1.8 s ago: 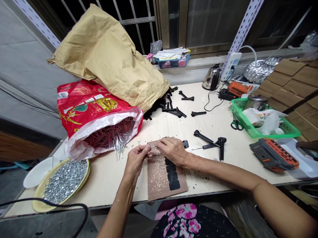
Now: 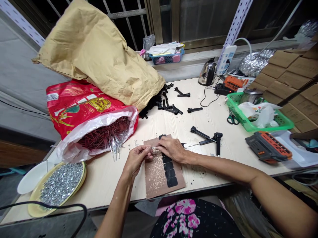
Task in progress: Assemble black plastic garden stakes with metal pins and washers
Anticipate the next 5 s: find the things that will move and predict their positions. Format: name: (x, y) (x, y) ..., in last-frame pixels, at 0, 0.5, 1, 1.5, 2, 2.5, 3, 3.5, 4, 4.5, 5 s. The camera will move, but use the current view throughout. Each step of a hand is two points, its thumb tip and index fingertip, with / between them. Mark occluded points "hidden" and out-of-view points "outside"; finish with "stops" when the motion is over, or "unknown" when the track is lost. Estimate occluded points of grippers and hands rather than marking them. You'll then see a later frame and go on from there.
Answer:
black plastic stake with metal pin: (176, 146) (175, 146) (179, 142) (179, 144) (180, 145) (180, 141) (180, 143) (181, 146) (182, 147) (187, 143) (189, 134)
left hand: (152, 148)/(151, 150) (153, 148)/(152, 150) (154, 148)/(153, 150) (154, 148)/(152, 150) (156, 147)/(154, 150) (157, 149)/(155, 150) (157, 147)/(155, 151) (158, 148)/(156, 152) (159, 147)/(158, 150) (154, 142)/(158, 144) (152, 146)/(154, 147)
right hand: (158, 147)/(159, 147) (158, 147)/(160, 148) (160, 146)/(162, 148) (159, 148)/(162, 148) (160, 148)/(162, 150) (161, 146)/(161, 149) (160, 147)/(162, 147) (162, 148)/(163, 148) (163, 148)/(162, 148) (169, 143)/(168, 144) (170, 138)/(171, 138)

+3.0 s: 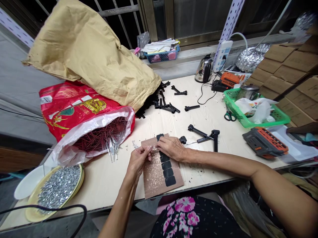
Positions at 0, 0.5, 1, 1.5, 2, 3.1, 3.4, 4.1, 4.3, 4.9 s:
black plastic stake with metal pin: (176, 143) (177, 145) (178, 146) (182, 142) (184, 133) (191, 157) (186, 142) (194, 127) (217, 152) (217, 152)
bunch of black plastic stakes: (168, 108) (168, 108) (168, 108) (168, 108) (168, 108) (168, 108) (168, 108) (168, 108) (168, 108) (153, 129)
left hand: (154, 148)/(152, 151) (155, 148)/(153, 152) (155, 147)/(155, 150) (150, 142)/(155, 144) (149, 147)/(151, 147) (148, 146)/(150, 145) (148, 146)/(150, 145) (147, 146)/(148, 145) (147, 146)/(149, 146) (151, 139)/(152, 131)
right hand: (157, 147)/(159, 147) (158, 148)/(160, 148) (160, 148)/(160, 148) (166, 143)/(165, 143) (167, 138)/(168, 138) (174, 166)/(177, 171) (172, 147)/(172, 147) (193, 133)/(195, 134) (177, 112)/(178, 114) (159, 127)/(162, 130)

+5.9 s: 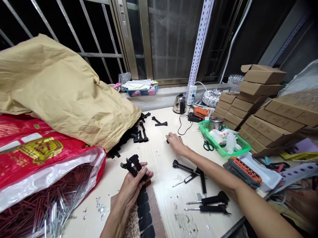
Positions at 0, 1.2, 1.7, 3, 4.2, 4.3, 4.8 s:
bunch of black plastic stakes: (135, 167) (126, 165) (126, 165) outside outside outside outside
left hand: (146, 167)/(146, 165) (135, 158)/(136, 159) (137, 158)/(134, 156) outside outside outside outside
right hand: (169, 143)/(164, 142) (143, 143)/(141, 139) (139, 162)/(137, 161) outside/(54, 232) outside outside outside

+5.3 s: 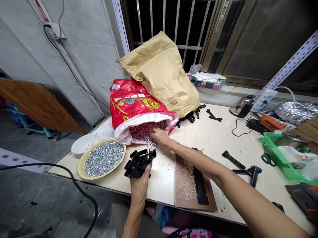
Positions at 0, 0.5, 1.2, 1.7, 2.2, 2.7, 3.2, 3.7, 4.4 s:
bunch of black plastic stakes: (140, 163) (144, 157) (133, 159) (132, 157) (150, 153) (149, 154) (150, 155) (136, 157) (140, 149)
left hand: (150, 164)/(145, 158) (153, 160)/(148, 154) (146, 158)/(141, 152) (144, 158)/(139, 152) (157, 158)/(154, 154) (153, 159)/(151, 157) (153, 159)/(150, 156) (147, 156)/(140, 151) (150, 153)/(146, 149)
right hand: (154, 136)/(153, 138) (160, 136)/(159, 134) (152, 140)/(152, 138) (155, 140)/(152, 139) (151, 134)/(149, 124) (151, 132)/(145, 126) (145, 145)/(140, 145) (156, 145)/(158, 147) (158, 132)/(156, 130)

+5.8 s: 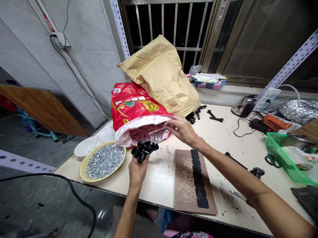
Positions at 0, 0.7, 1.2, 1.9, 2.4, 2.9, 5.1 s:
bunch of black plastic stakes: (144, 151) (150, 150) (143, 148) (149, 145) (150, 143) (145, 141) (166, 131)
thin metal pin: (157, 130) (150, 138) hidden hidden hidden hidden hidden
thin metal pin: hidden hidden hidden (154, 139) (162, 134) hidden hidden
left hand: (149, 155)/(144, 151) (151, 155)/(148, 150) (145, 154)/(142, 153) (153, 152)/(150, 148) (158, 149)/(155, 150) (159, 144)/(154, 137) (160, 136)/(156, 137)
right hand: (165, 129)/(164, 129) (153, 134)/(150, 134) (158, 151)/(160, 150) (161, 130)/(160, 131) (162, 130)/(152, 127) (168, 136)/(164, 129) (164, 136)/(165, 134)

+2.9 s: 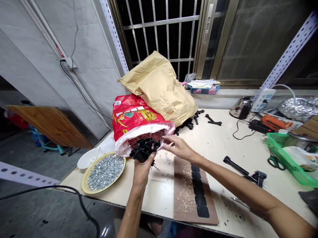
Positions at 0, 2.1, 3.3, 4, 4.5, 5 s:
bunch of black plastic stakes: (144, 149) (164, 139) (185, 129) (193, 143) (189, 141) (189, 141)
left hand: (155, 152)/(151, 146) (156, 144)/(153, 145) (188, 136)/(185, 123) (207, 152)/(212, 139) (163, 159)/(165, 157) (162, 154)/(163, 156)
right hand: (163, 144)/(160, 138) (160, 144)/(162, 142) (189, 138)/(188, 138) unknown

